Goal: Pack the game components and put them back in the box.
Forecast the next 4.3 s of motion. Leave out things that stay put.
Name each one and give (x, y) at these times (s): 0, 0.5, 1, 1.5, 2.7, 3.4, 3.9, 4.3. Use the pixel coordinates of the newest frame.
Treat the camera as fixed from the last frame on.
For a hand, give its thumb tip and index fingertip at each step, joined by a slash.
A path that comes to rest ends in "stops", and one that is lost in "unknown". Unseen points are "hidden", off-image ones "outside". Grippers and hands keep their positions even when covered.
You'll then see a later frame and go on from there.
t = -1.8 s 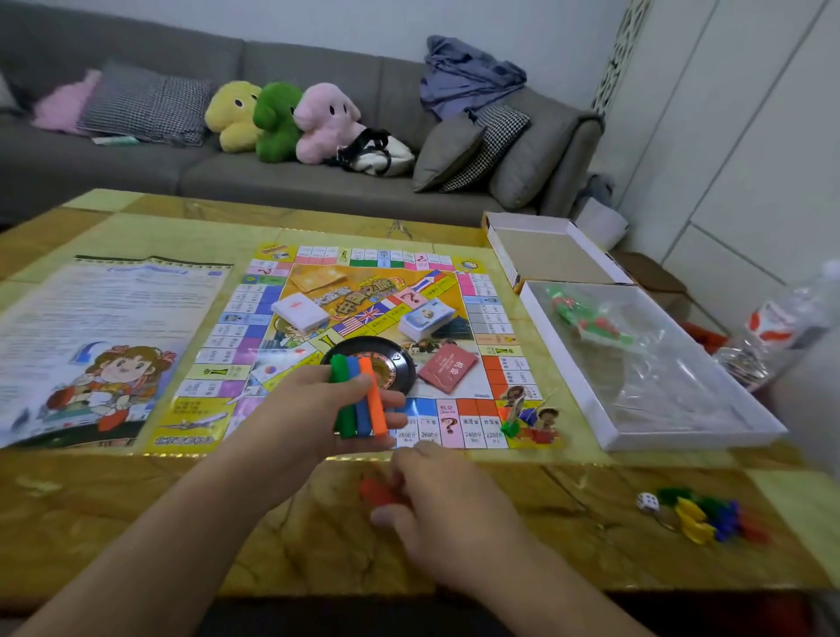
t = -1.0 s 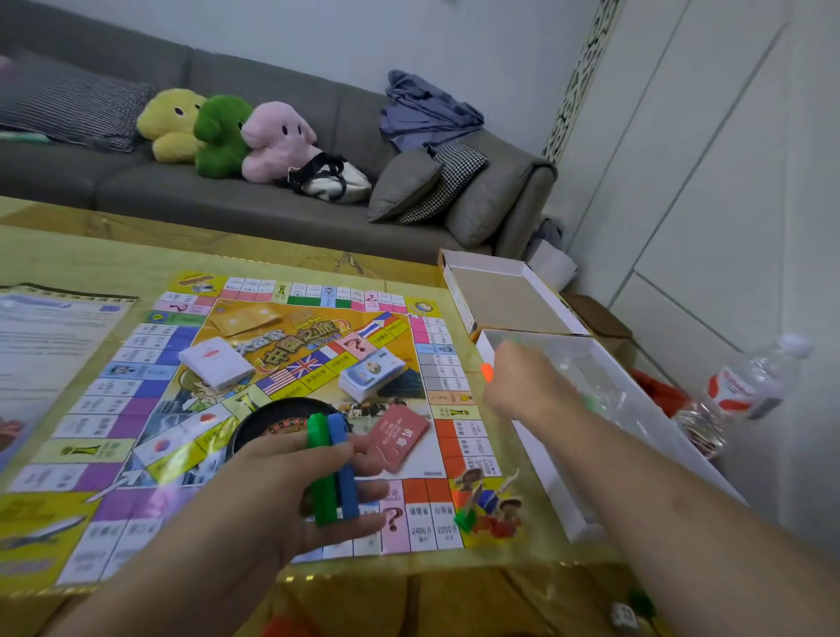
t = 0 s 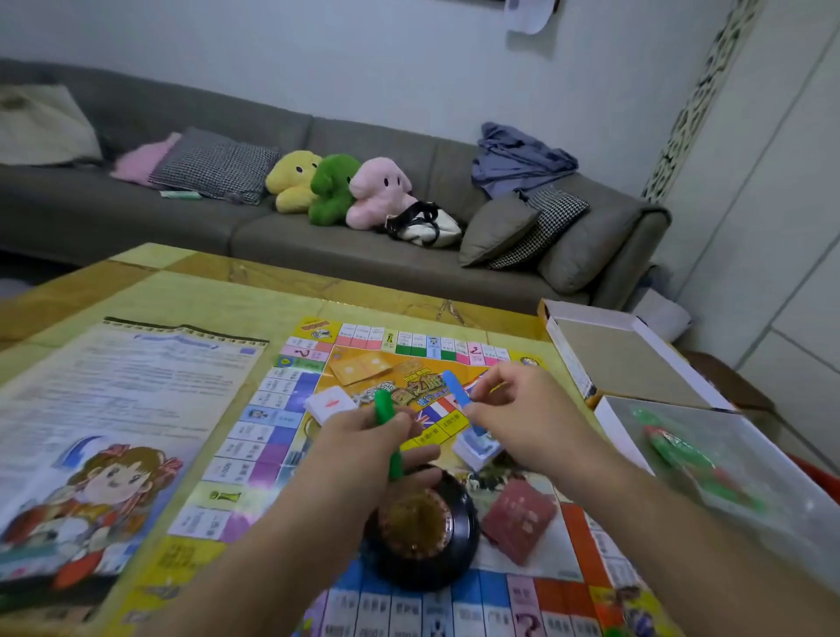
blue plastic stick: (461, 397) (453, 325) stops
green plastic stick: (390, 433) (377, 369) (289, 404) (170, 438) (215, 408) stops
left hand: (408, 418)/(417, 421) (386, 367)/(393, 362) (287, 402)/(284, 405) (163, 456)/(151, 445) (371, 465)/(380, 466) (384, 458)/(394, 462) (383, 455)/(393, 454) (389, 459)/(402, 460)
right hand: (468, 408)/(473, 403) (462, 329)/(462, 326) (441, 358)/(427, 353) (307, 572)/(290, 589) (511, 513)/(488, 483) (516, 446)/(484, 436) (503, 456)/(479, 429) (502, 465)/(486, 435)

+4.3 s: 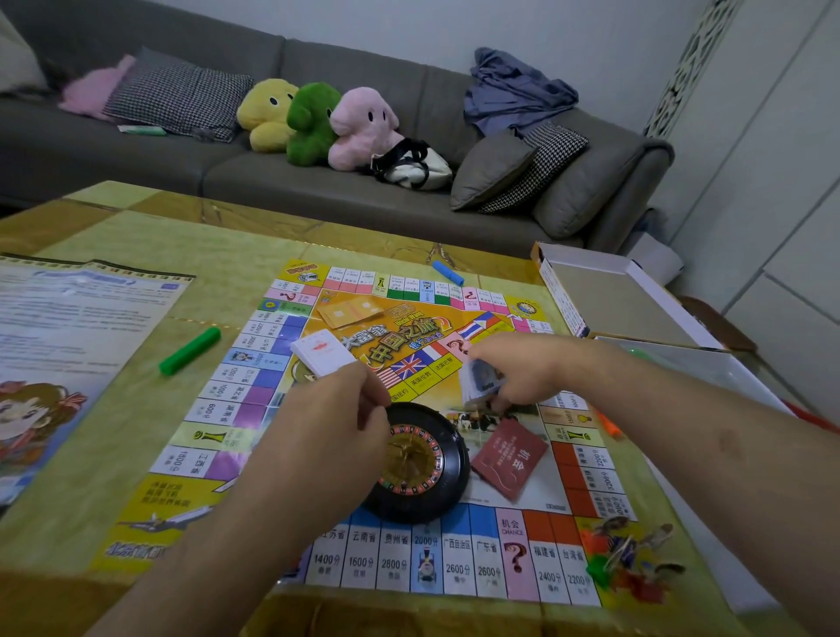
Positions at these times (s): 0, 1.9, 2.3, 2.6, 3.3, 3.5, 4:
thick stack of play money: (480, 382) (464, 553) (443, 539) (442, 545) (405, 511) (416, 529) (506, 608)
small bundle of play money: hidden hidden (509, 531) (518, 542) outside outside outside
left hand: (378, 399)/(392, 400) (516, 566)/(509, 516) (473, 544)/(477, 503) (501, 551)/(480, 506) (445, 515)/(432, 478) (455, 530)/(445, 492) (565, 617)/(548, 572)
right hand: (493, 406)/(478, 377) (456, 581)/(485, 439) (506, 529)/(513, 519) (516, 537)/(517, 510) (548, 631)/(566, 630) outside (552, 605)/(560, 617)

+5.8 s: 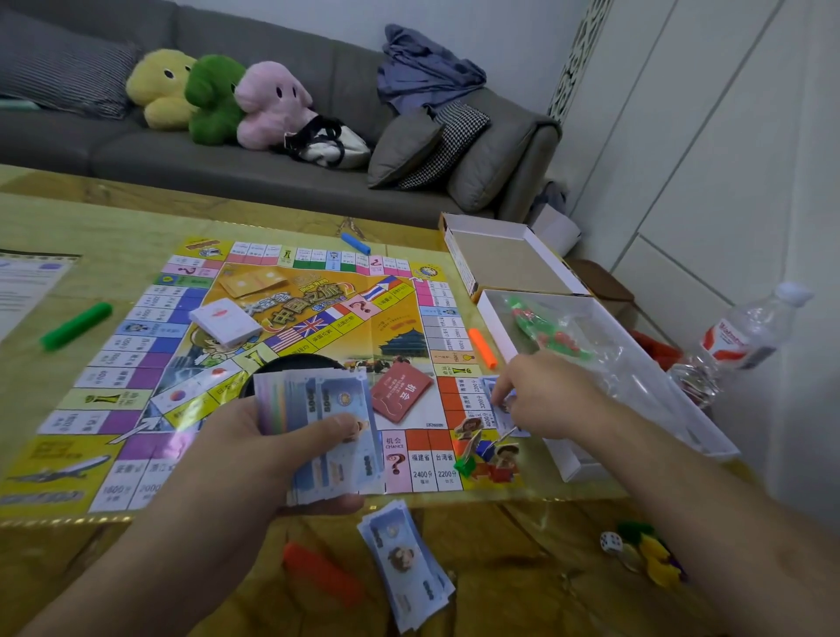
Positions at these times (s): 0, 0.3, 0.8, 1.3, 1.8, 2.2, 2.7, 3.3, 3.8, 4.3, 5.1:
thick stack of play money: (322, 433) (330, 434) (322, 434) (313, 432) (287, 371) (243, 238) (231, 257) (249, 391) (257, 416) (98, 352) outside
small bundle of play money: hidden hidden (388, 419) (384, 411) (381, 341) (332, 224) (309, 234) stops
small bundle of play money: hidden hidden hidden hidden hidden hidden hidden (306, 378) (321, 408) (236, 359) hidden
left hand: (359, 422)/(348, 405) (364, 423)/(357, 405) (349, 423)/(352, 403) (355, 424)/(343, 408) (322, 358)/(305, 351) (265, 229)/(255, 230) (251, 246)/(243, 249) (280, 370)/(296, 365) (302, 407)/(305, 393) (127, 343)/(112, 333) outside
right hand: (518, 401)/(492, 403) (528, 366)/(491, 372) (371, 423)/(377, 417) (358, 434)/(365, 402) (388, 358)/(380, 353) (340, 230)/(334, 225) (319, 226)/(316, 226) (297, 369)/(303, 363) (318, 392)/(320, 386) (242, 351)/(253, 359) (95, 365)/(57, 343)

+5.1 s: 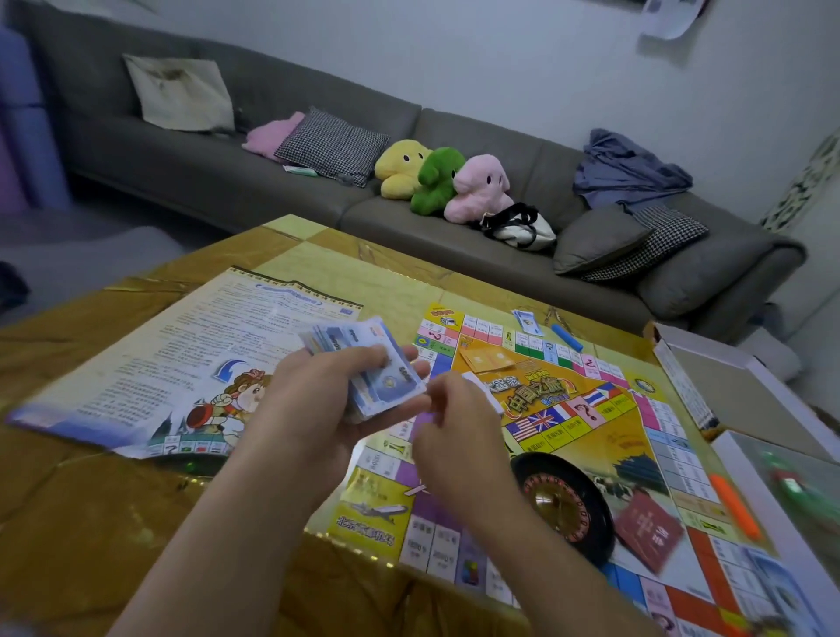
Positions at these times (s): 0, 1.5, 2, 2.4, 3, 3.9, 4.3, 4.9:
thick stack of play money: (370, 368) (635, 559) (694, 456) (592, 446) (608, 453) stops
left hand: (382, 358)/(382, 341) (657, 511)/(667, 555) (637, 451)/(656, 511) (562, 416)/(577, 437) (656, 503)/(669, 561) (787, 629)/outside outside outside
right hand: (429, 429)/(411, 404) outside/(689, 547) (656, 484)/(700, 458) (588, 461)/(609, 442) (732, 591)/(723, 614) outside outside outside

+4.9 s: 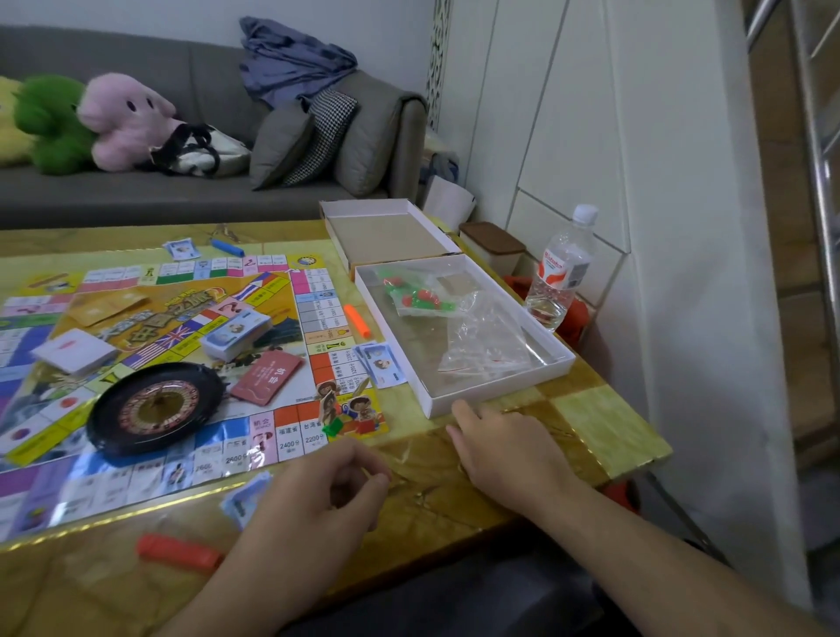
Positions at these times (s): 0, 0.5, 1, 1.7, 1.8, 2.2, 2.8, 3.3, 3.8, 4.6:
bunch of colorful game pieces and die: (477, 423) (479, 400) (427, 438) (342, 501) (344, 504) (377, 486) (411, 434) (452, 345) (473, 339) (503, 330)
gold coin: (452, 463) (452, 463) (452, 463) (461, 465) (462, 463) (388, 474) (415, 427) hidden hidden hidden
empty clear plastic bag: (483, 339) (483, 339) (483, 339) (483, 339) (483, 339) (483, 339) (485, 322) (539, 278) (562, 267) (532, 269)
left hand: (387, 479)/(395, 478) (398, 450)/(409, 465) (339, 466)/(344, 445) (345, 451)/(366, 464) (347, 453)/(371, 467) (378, 444)/(402, 458) (412, 391)/(431, 412) (450, 324)/(465, 336) (520, 288)/(522, 300) (486, 282)/(504, 288)
right hand: (453, 435)/(467, 434) (458, 381)/(463, 406) (318, 463)/(328, 458) (467, 469)/(466, 457) (470, 469)/(465, 455) (387, 436)/(387, 438) (503, 323)/(486, 309) (547, 283)/(548, 264) (569, 268)/(573, 252) (544, 282)/(545, 261)

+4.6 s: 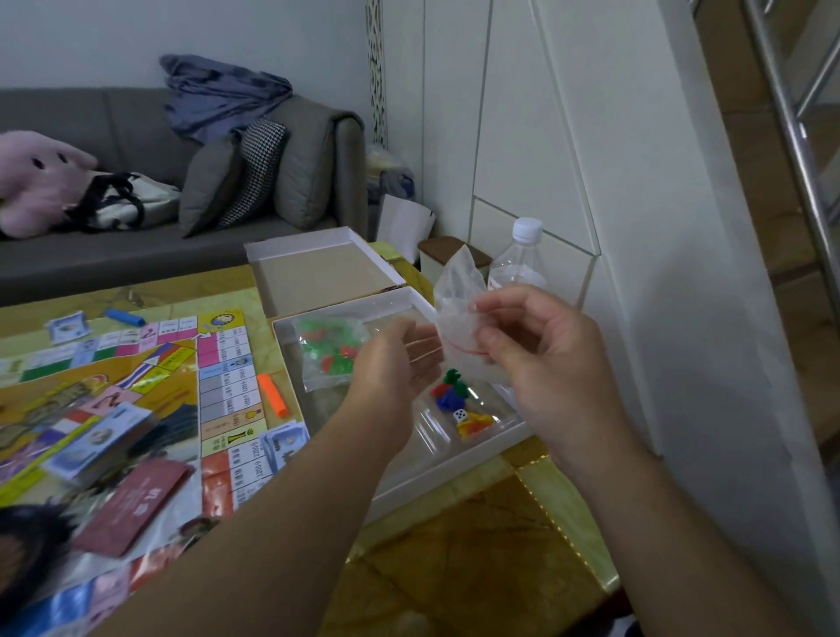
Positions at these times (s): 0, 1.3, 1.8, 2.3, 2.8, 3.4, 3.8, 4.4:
empty clear plastic bag: (465, 315) (484, 552) (484, 552) (484, 552) (484, 552) (484, 552) (484, 552) hidden
bag of green and red pieces: (332, 352) (346, 347) (373, 373) (358, 405) (371, 425) (388, 451) (400, 469) hidden
left hand: (416, 333)/(440, 337) (355, 348)/(324, 341) (344, 348)/(345, 375) (412, 421)/(386, 383) (392, 420)/(388, 368) (404, 394)/(384, 368) (349, 378)/(356, 353) outside
right hand: (479, 334)/(472, 308) (428, 405)/(423, 419) (479, 379)/(469, 387) (465, 395)/(456, 409) (458, 392)/(448, 404) (458, 406)/(435, 397) (435, 436)/(420, 419) (131, 513)/(89, 545)

